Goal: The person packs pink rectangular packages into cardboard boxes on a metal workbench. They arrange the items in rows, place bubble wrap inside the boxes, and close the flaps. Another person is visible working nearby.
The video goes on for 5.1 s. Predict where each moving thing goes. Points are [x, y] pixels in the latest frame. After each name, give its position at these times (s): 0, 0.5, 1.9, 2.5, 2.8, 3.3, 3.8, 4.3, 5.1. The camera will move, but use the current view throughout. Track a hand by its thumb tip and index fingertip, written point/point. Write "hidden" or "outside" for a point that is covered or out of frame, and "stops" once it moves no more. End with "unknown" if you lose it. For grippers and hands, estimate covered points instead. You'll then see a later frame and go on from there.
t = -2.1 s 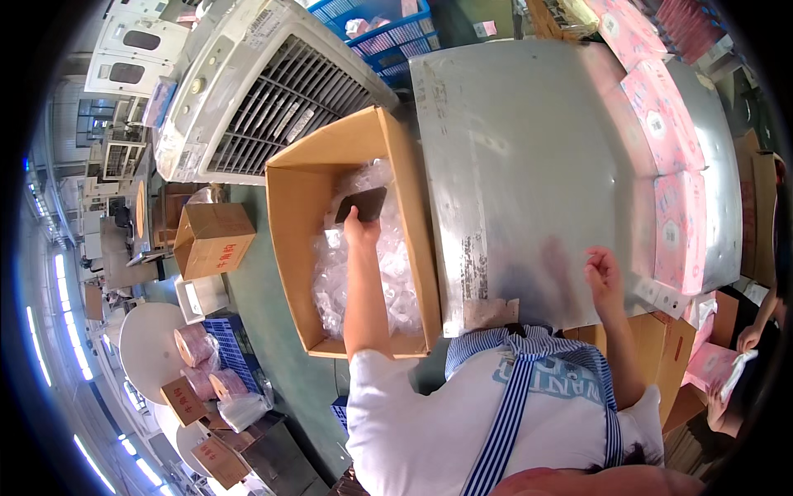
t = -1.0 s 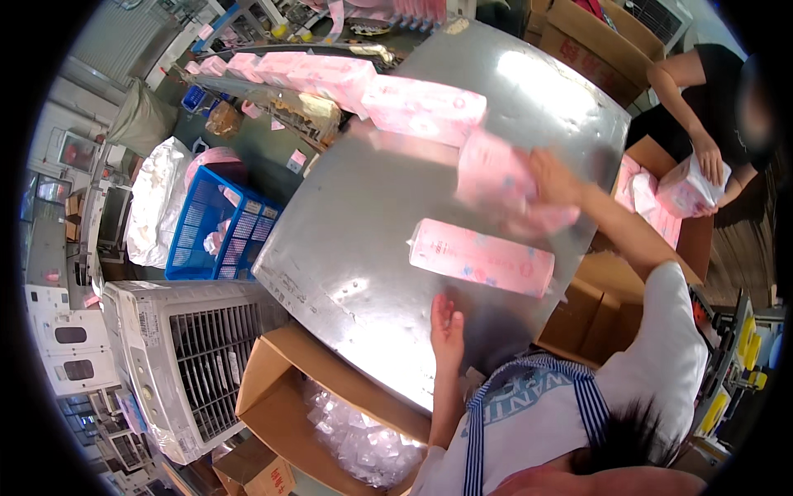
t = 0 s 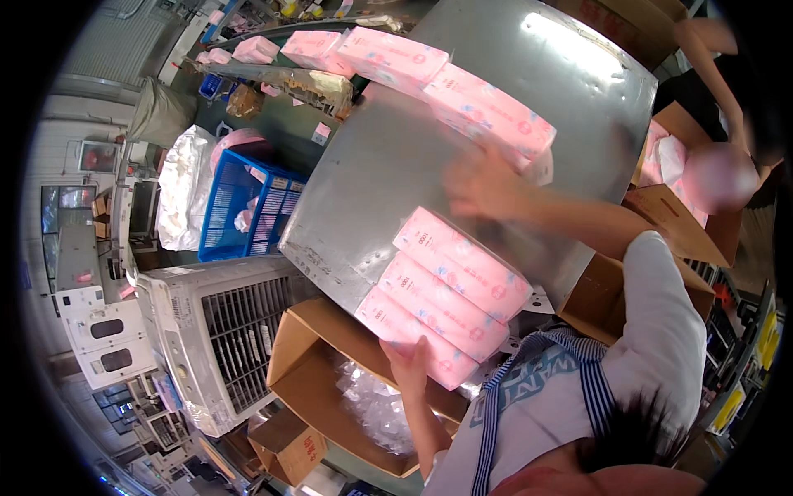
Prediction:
pink tissue package: [415, 337] [417, 334] [388, 306] [586, 276] [573, 277] [572, 271] [605, 275] hidden hidden
pink tissue package: [442, 306] [447, 303] [437, 304] [619, 306] [607, 288] [601, 289] [619, 292] stops
pink tissue package: [462, 263] [467, 261] [480, 284] [648, 321] [629, 300] stops
pink tissue package: [488, 114] [488, 114] [528, 270] [662, 331] [644, 309] stops
pink tissue package: [392, 61] [392, 61] [576, 248] [688, 338] [663, 319] [655, 320] stops
handful of clear plastic pieces: hidden hidden hidden hidden hidden hidden hidden [376, 371] [389, 390]
left hand: [423, 340]/[382, 337] [419, 340]/[409, 331] [370, 297]/[391, 291] [615, 254]/[609, 266] [597, 260]/[597, 241] [571, 323]/[588, 287] [604, 311]/[602, 299] [391, 364]/[374, 367] [371, 378]/[373, 375]
right hand: [474, 206]/[451, 178] [461, 172]/[438, 123] [583, 252]/[569, 234] [678, 327]/[676, 325] [650, 312]/[656, 307] [606, 339]/[625, 318] [589, 319]/[588, 313] [577, 287]/[574, 277] [591, 278]/[591, 276]

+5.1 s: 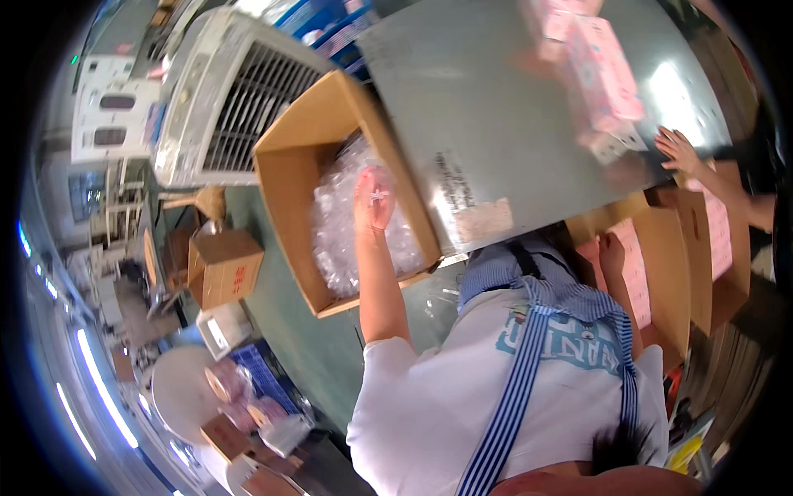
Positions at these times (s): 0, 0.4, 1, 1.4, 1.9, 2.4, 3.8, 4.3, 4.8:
handful of clear plastic pieces: [377, 196] [616, 227] [621, 298] [618, 244] [617, 230] [606, 230] [580, 306] hidden hidden
pink tissue package: hidden hidden [700, 118] [700, 118] [700, 118] [700, 118] [700, 118] [653, 51] [619, 70]
left hand: [369, 171]/[372, 170] [619, 211]/[615, 210] [471, 142]/[463, 139] [376, 195]/[354, 202] [390, 216]/[370, 214] [389, 218]/[368, 216] [392, 217]/[369, 216] [557, 75]/[553, 53] [589, 127]/[589, 103]
right hand: [603, 237]/[602, 237] [624, 232]/[619, 221] [621, 292]/[622, 289] [617, 239]/[622, 247] [610, 221]/[620, 232] [604, 223]/[609, 233] [577, 307]/[576, 308] [610, 265]/[610, 264] [689, 114]/[692, 87]

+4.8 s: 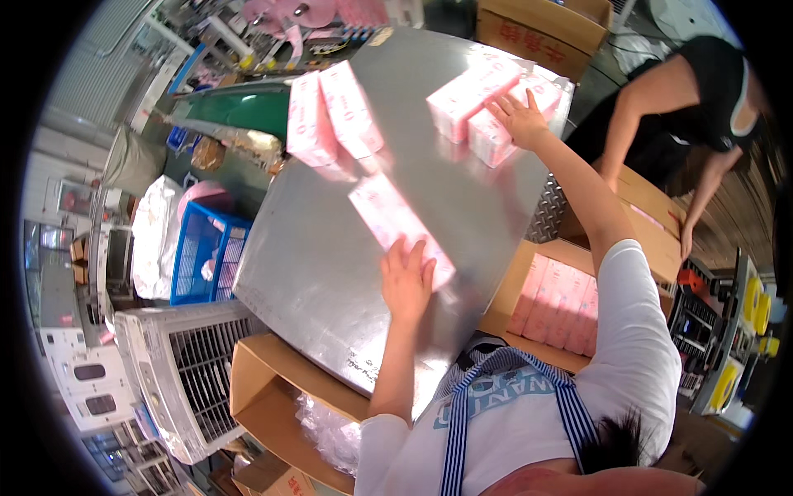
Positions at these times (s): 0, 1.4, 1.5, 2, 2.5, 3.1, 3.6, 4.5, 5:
pink tissue package: [399, 232] [545, 299] [527, 294] stops
pink tissue package: [514, 120] [573, 313] [556, 309] [560, 303] stops
pink tissue package: [471, 94] [471, 94] [471, 94] [471, 94] [445, 93] [449, 216] [464, 239] [654, 339] [624, 334]
pink tissue package: [307, 120] [307, 120] [307, 120] [307, 120] [308, 114] [357, 201] [372, 256] [581, 296] [591, 325]
pink tissue package: [351, 109] [351, 109] [351, 109] [351, 109] [351, 109] [396, 193] [412, 247] [644, 321] [640, 346]
left hand: [430, 262]/[415, 242] [532, 320]/[532, 282] [517, 315]/[520, 280] [409, 221]/[406, 208] [325, 124]/[301, 113] [385, 243]/[359, 212] [349, 240]/[362, 241] [559, 296]/[559, 289] [571, 315]/[571, 301]
right hand: [511, 129]/[495, 101] [576, 316]/[577, 313] [556, 312]/[560, 312] [542, 194]/[531, 168] [433, 79]/[463, 69] [456, 235]/[471, 193] [472, 188]/[453, 201] [661, 350]/[653, 332] [615, 321]/[628, 314]

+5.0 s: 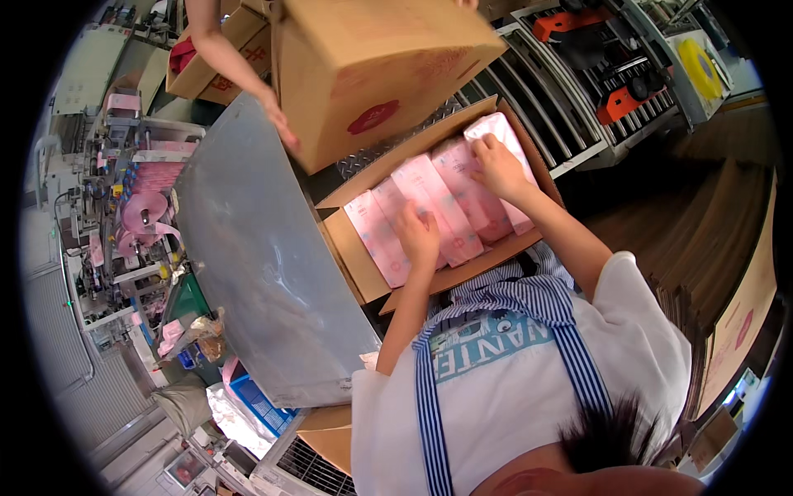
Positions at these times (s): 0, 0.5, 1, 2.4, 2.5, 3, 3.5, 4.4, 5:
pink tissue package: [506, 164] [498, 164] [538, 154] hidden hidden hidden hidden hidden hidden
pink tissue package: [437, 208] [438, 208] [477, 192] hidden hidden hidden hidden hidden hidden
pink tissue package: [472, 190] [498, 198] [498, 198] hidden hidden hidden hidden hidden hidden
cardboard box with red logo: [436, 208] [436, 208] [475, 194] [497, 182] [498, 178] [509, 123] [565, 65] [604, 46] [649, 52]
left hand: [427, 211]/[414, 202] [439, 231]/[433, 229] [405, 223]/[390, 217] [434, 215]/[410, 211] [421, 214]/[408, 213] [440, 186]/[431, 195] [505, 82]/[473, 79] [476, 201]/[467, 200] [438, 237]/[437, 234]
right hand: [477, 167]/[481, 148] [507, 210]/[496, 201] [571, 134]/[574, 130] [531, 181]/[535, 165] [543, 157]/[553, 147] [530, 63]/[539, 63] [580, 52]/[585, 36] [600, 84]/[604, 67] [691, 226]/[700, 212]

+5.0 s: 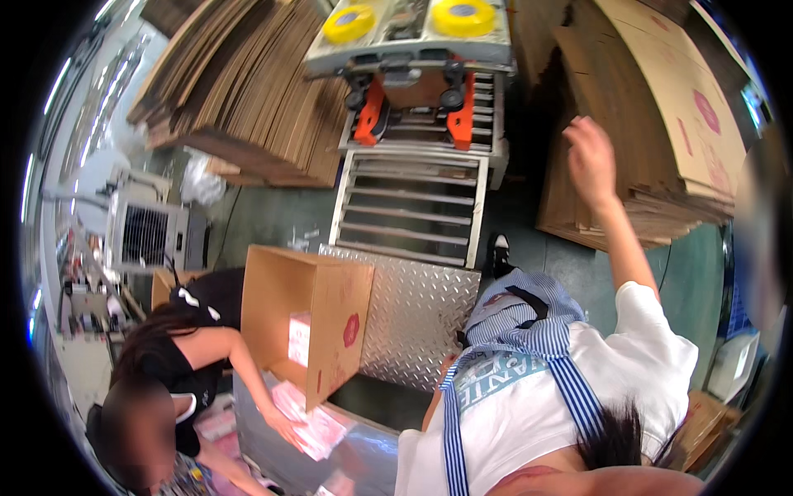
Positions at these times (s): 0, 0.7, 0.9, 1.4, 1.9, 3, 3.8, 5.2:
cardboard box with red logo: [682, 99] [748, 167] [760, 206] [513, 297] [394, 311] [424, 317] [415, 317] [421, 293]
left hand: [454, 345]/[453, 343] [476, 264]/[469, 254] [500, 234]/[457, 213] [414, 398]/[403, 413] [352, 375]/[346, 374] [364, 390]/[351, 390] [419, 368]/[397, 363] [366, 389]/[371, 379]
right hand: [584, 150]/[576, 134] [721, 245]/[728, 239] [765, 324]/[769, 329] [582, 139]/[575, 145] [453, 340]/[428, 333] [461, 225]/[468, 220] [372, 309]/[369, 300] [418, 368]/[414, 360]

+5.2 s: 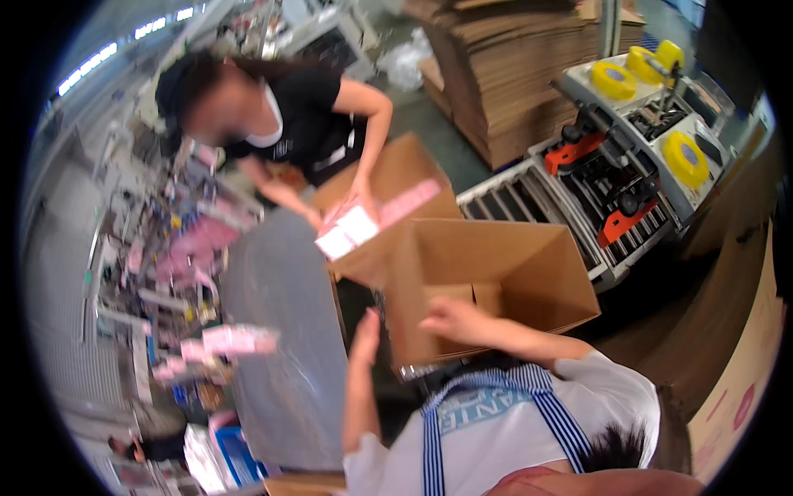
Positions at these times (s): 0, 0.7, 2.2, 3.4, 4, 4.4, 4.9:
cardboard box with red logo: [489, 288] [461, 314] [403, 329] stops
pink tissue package: hidden hidden [183, 363] [227, 346] [280, 352] [341, 354] [374, 349]
left hand: [367, 313]/[375, 312] [383, 356]/[371, 341] [326, 390]/[310, 387] [251, 345]/[250, 346] [331, 376]/[325, 371] [371, 370]/[366, 358] [368, 375]/[366, 366]
right hand: [430, 332]/[433, 325] [555, 249]/[557, 236] [426, 325]/[418, 314] [408, 343]/[410, 340] [325, 361]/[306, 332] [404, 353]/[403, 312] [388, 350]/[401, 335]

